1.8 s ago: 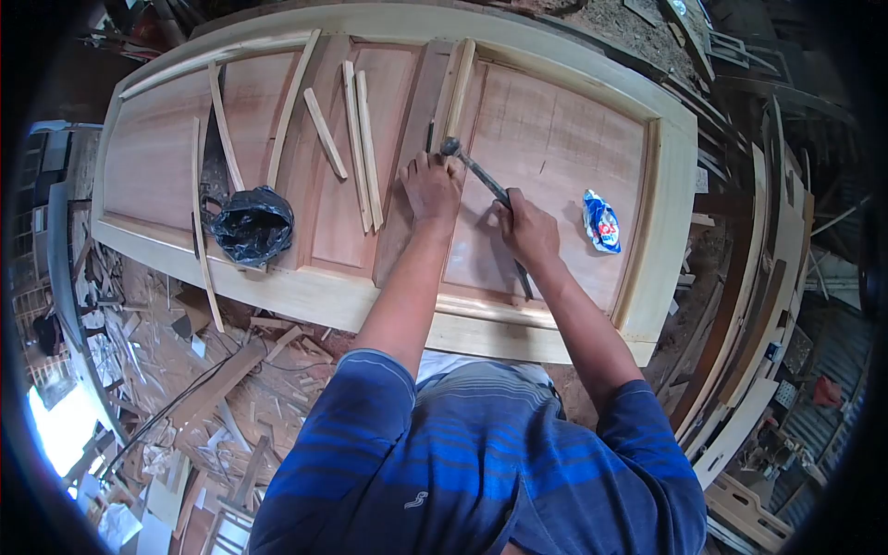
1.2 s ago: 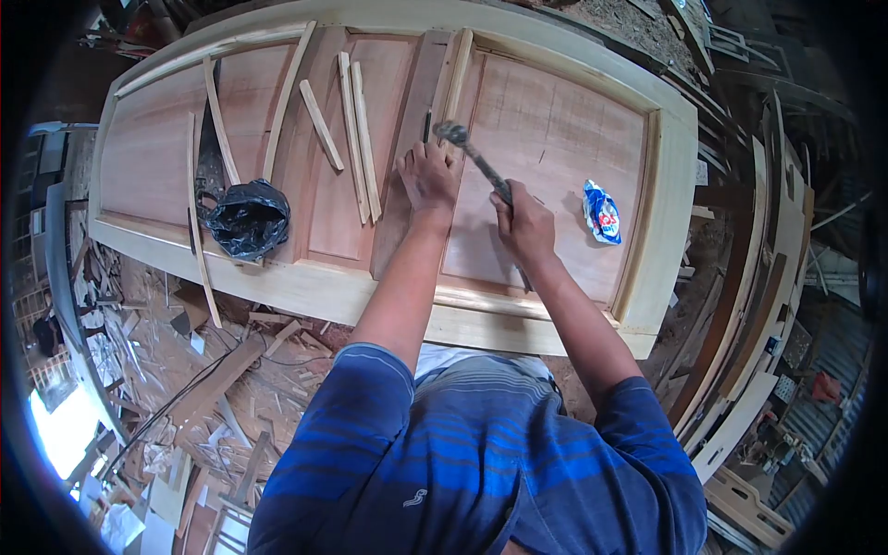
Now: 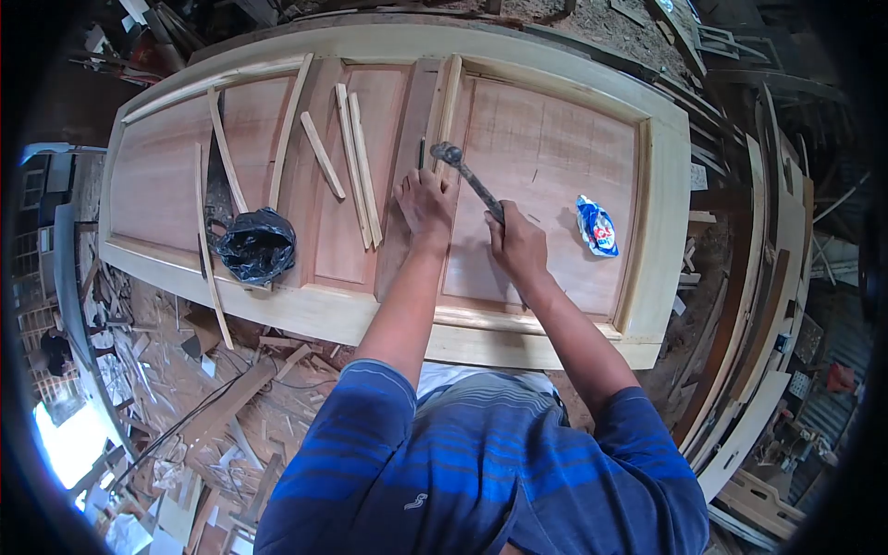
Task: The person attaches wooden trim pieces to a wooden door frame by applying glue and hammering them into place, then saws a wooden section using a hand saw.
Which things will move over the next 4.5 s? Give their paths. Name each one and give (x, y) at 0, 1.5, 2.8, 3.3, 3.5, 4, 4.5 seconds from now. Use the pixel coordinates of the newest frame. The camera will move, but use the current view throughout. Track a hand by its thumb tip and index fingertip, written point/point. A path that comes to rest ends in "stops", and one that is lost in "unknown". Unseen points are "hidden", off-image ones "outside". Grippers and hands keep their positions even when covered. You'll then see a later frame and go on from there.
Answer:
ball-peen hammer with worn handle: (476, 185) (527, 195) (528, 191) (533, 198) stops
left hand: (444, 180)/(429, 179) (447, 176)/(426, 154) (426, 297)/(412, 288) (401, 304)/(405, 290) (406, 305)/(423, 295) (414, 306)/(417, 303) (416, 300)/(423, 297)
right hand: (487, 217)/(500, 214) (538, 228)/(549, 210) (538, 221)/(550, 203) (491, 221)/(498, 213) (510, 230)/(517, 221) (485, 231)/(493, 221) (486, 218)/(493, 217)

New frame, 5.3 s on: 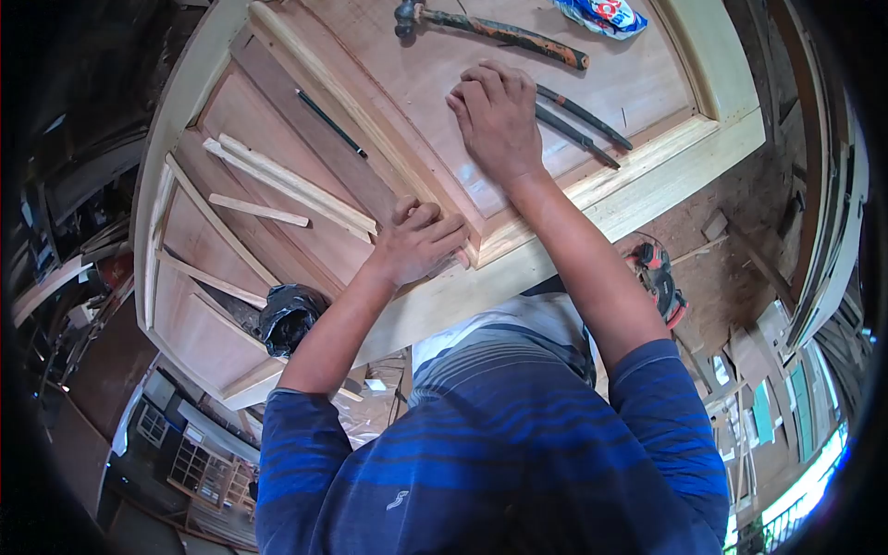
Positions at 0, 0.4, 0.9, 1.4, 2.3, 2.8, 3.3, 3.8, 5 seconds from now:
ball-peen hammer with worn handle: (491, 32) (491, 32) (491, 32) (491, 32) (491, 32) (491, 32) (491, 32) (491, 32) (460, 13)
small thin metal nail: (462, 7) (462, 7) (462, 7) (462, 7) (462, 7) (461, 5) outside outside (256, 22)
left hand: (460, 256)/(462, 231) (463, 261)/(460, 227) (279, 15)/(257, 24) (280, 16)/(263, 27) (272, 16)/(237, 25) (276, 11)/(250, 16) (275, 14)/(246, 19) (269, 12)/(240, 22) (249, 22)/(250, 25)
right hand: (453, 99)/(462, 90) (454, 104)/(460, 93) (453, 104)/(453, 93) (454, 113)/(451, 102) (457, 113)/(451, 98) outside outside outside (446, 19)/outside

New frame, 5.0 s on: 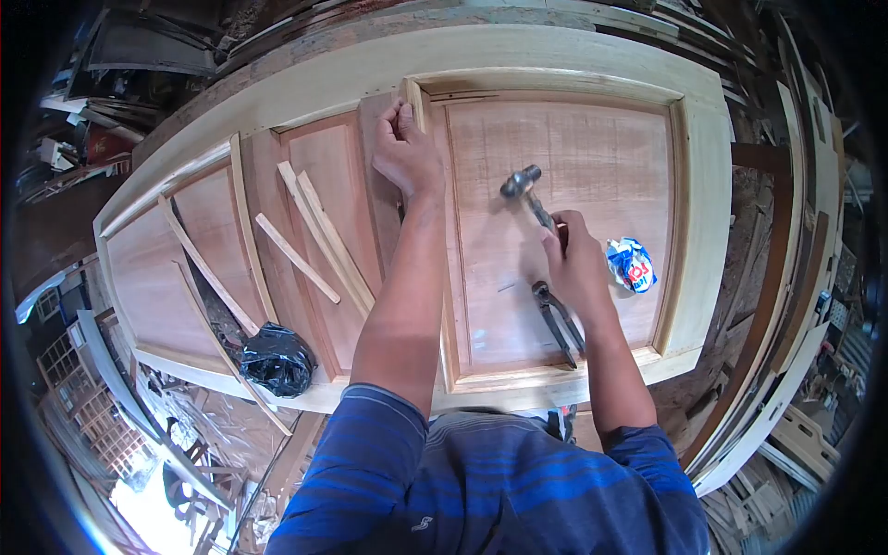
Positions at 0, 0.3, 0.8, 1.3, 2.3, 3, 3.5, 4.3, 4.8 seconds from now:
ball-peen hammer with worn handle: (548, 223) (543, 177) (498, 137) (457, 129) (483, 129) (471, 124) (473, 126) (461, 125) (464, 121)
left hand: (404, 105)/(400, 104) (410, 108)/(403, 103) (418, 113)/(407, 101) (419, 114)/(395, 99) (400, 115)/(392, 106) (406, 108)/(401, 105) (409, 110)/(404, 105) (420, 116)/(393, 96) (418, 115)/(395, 95)
right hand: (541, 240)/(553, 222) (533, 207)/(539, 178) (503, 168)/(508, 125) (480, 159)/(465, 112) (492, 158)/(491, 111) (482, 153)/(481, 107) (483, 152)/(482, 106) (478, 157)/(465, 107) (484, 154)/(471, 104)

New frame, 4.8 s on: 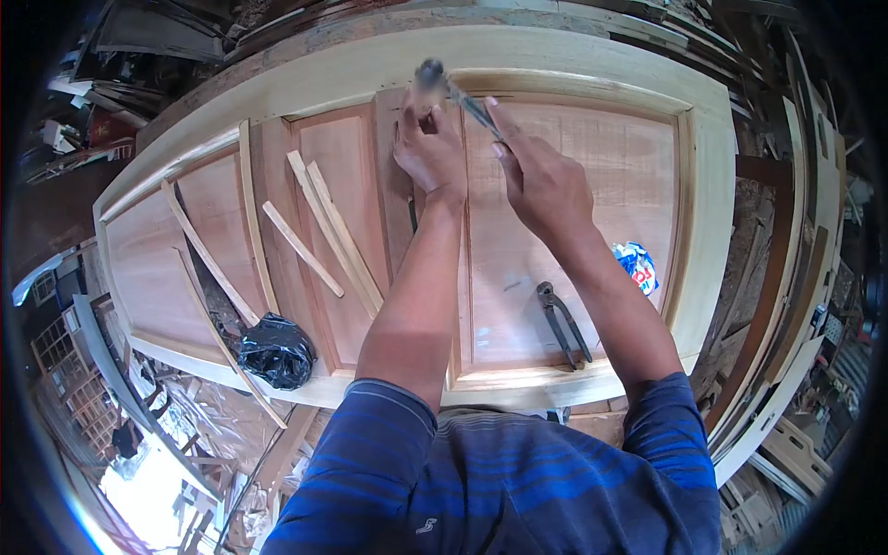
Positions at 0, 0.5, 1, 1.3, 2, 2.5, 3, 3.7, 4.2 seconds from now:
ball-peen hammer with worn handle: (483, 119) (480, 123) (528, 127) (518, 127) (494, 136) (487, 123) (478, 121) (486, 122) (485, 133)
right hand: (500, 152)/(491, 102) (497, 155)/(489, 107) (523, 143)/(539, 107) (516, 148)/(528, 110) (499, 161)/(501, 118) (496, 156)/(498, 106) (497, 153)/(492, 107) (493, 157)/(498, 111) (493, 164)/(491, 120)

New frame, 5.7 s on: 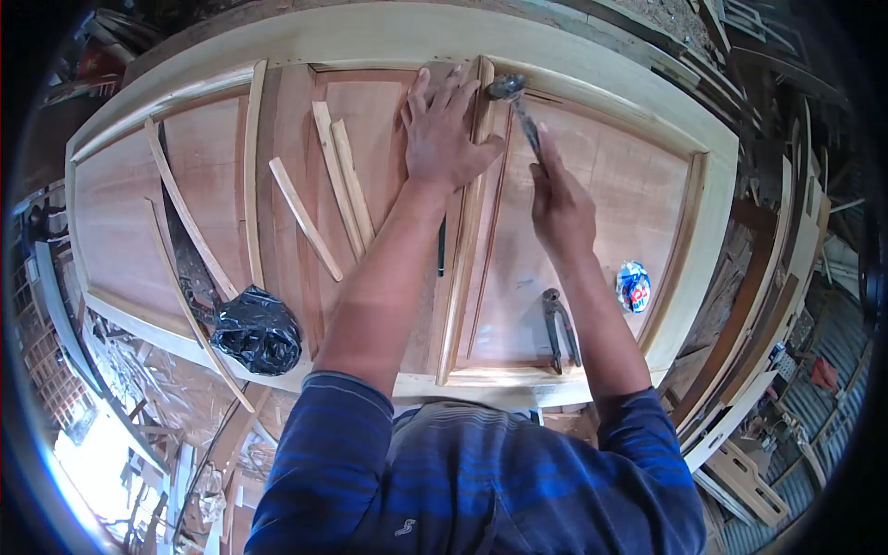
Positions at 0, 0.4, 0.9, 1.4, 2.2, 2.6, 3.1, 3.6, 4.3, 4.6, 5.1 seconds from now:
ball-peen hammer with worn handle: (531, 137) (537, 131) (531, 138) (533, 133) (539, 87) (449, 94) (523, 79) (556, 311) (560, 391) (558, 400) (558, 400)
left hand: (494, 138)/(476, 80) (493, 137)/(475, 77) (493, 138)/(475, 79) (492, 138)/(477, 79) (476, 106)/(425, 60) (461, 108)/(403, 68) (489, 123)/(463, 72) (483, 126)/(472, 78) (419, 538)/(424, 547) unknown
right hand: (537, 170)/(543, 126) (545, 174)/(550, 130) (534, 171)/(541, 125) (543, 165)/(545, 118) (560, 114)/(548, 72) (538, 115)/(525, 96) (588, 105)/(573, 88) (561, 340)/(581, 316) (582, 414)/(602, 406) unknown

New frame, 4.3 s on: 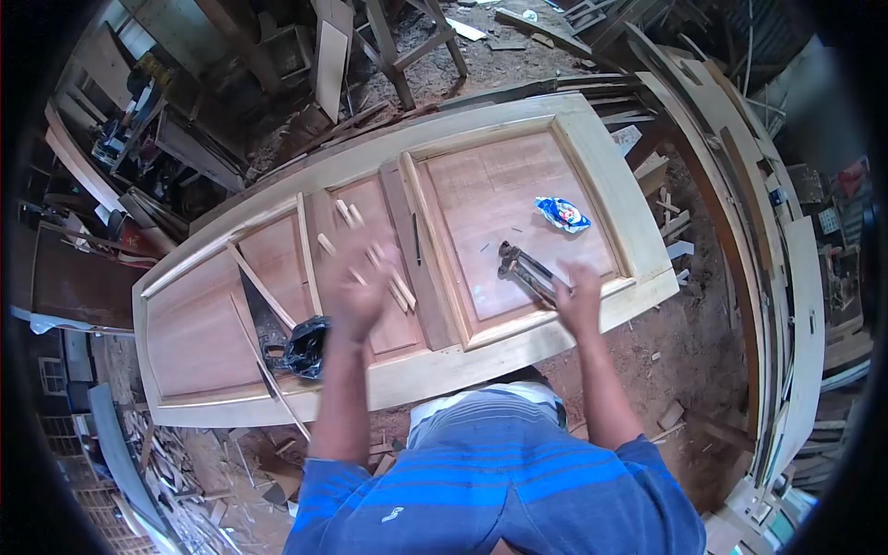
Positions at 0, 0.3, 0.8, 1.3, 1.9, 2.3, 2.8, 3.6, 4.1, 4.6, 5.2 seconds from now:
small thin metal nail: (484, 247) (484, 247) (484, 247) (484, 247) (484, 247) (484, 247) (484, 247) hidden hidden hidden (477, 283)

